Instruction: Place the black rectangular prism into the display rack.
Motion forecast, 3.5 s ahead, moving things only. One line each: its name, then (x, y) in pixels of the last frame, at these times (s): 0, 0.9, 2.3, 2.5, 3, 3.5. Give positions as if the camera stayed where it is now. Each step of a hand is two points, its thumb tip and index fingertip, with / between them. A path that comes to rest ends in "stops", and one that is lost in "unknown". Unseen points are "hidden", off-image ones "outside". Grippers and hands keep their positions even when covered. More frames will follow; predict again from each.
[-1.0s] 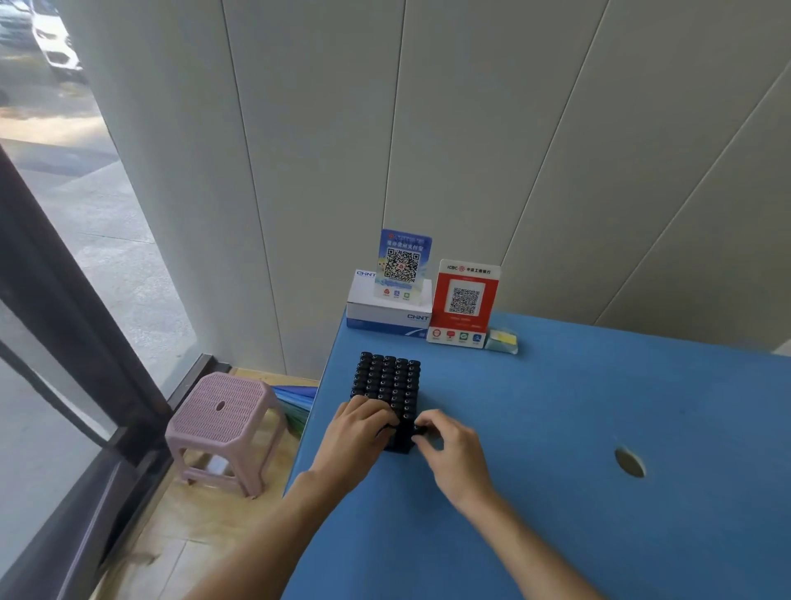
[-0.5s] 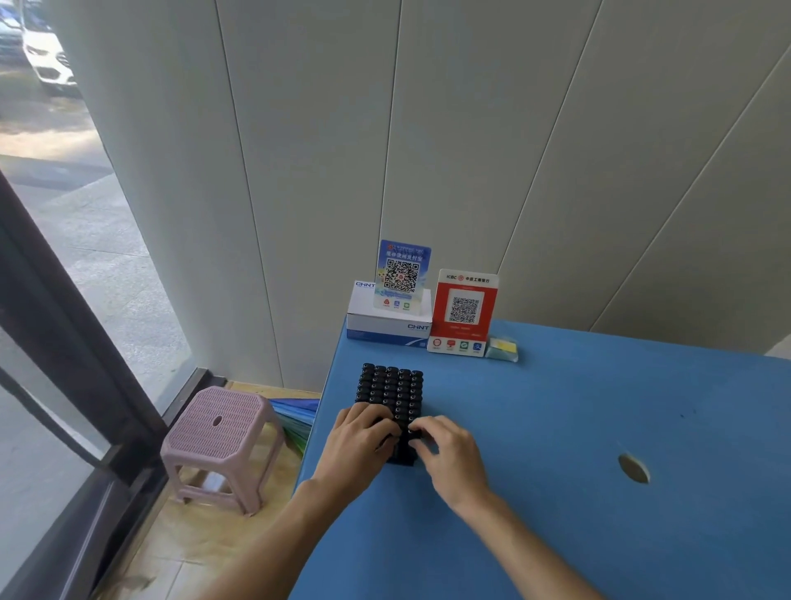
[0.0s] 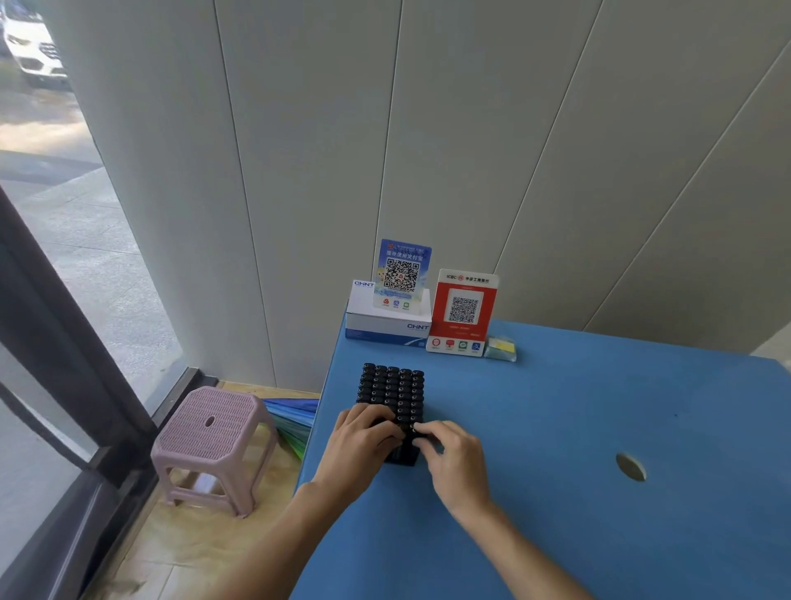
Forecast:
black display rack filled with tubes: (389, 411) (389, 411) (384, 396) (382, 386) (374, 358) (372, 352)
left hand: (396, 445)/(400, 437) (395, 443)/(398, 434) (379, 437)/(359, 361) (379, 422)/(361, 353) (368, 393)/(354, 333) (365, 392)/(345, 333)
right hand: (415, 442)/(412, 428) (416, 454)/(414, 445) (375, 442)/(411, 381) (374, 429)/(409, 371) (369, 399)/(398, 346) (362, 392)/(404, 338)

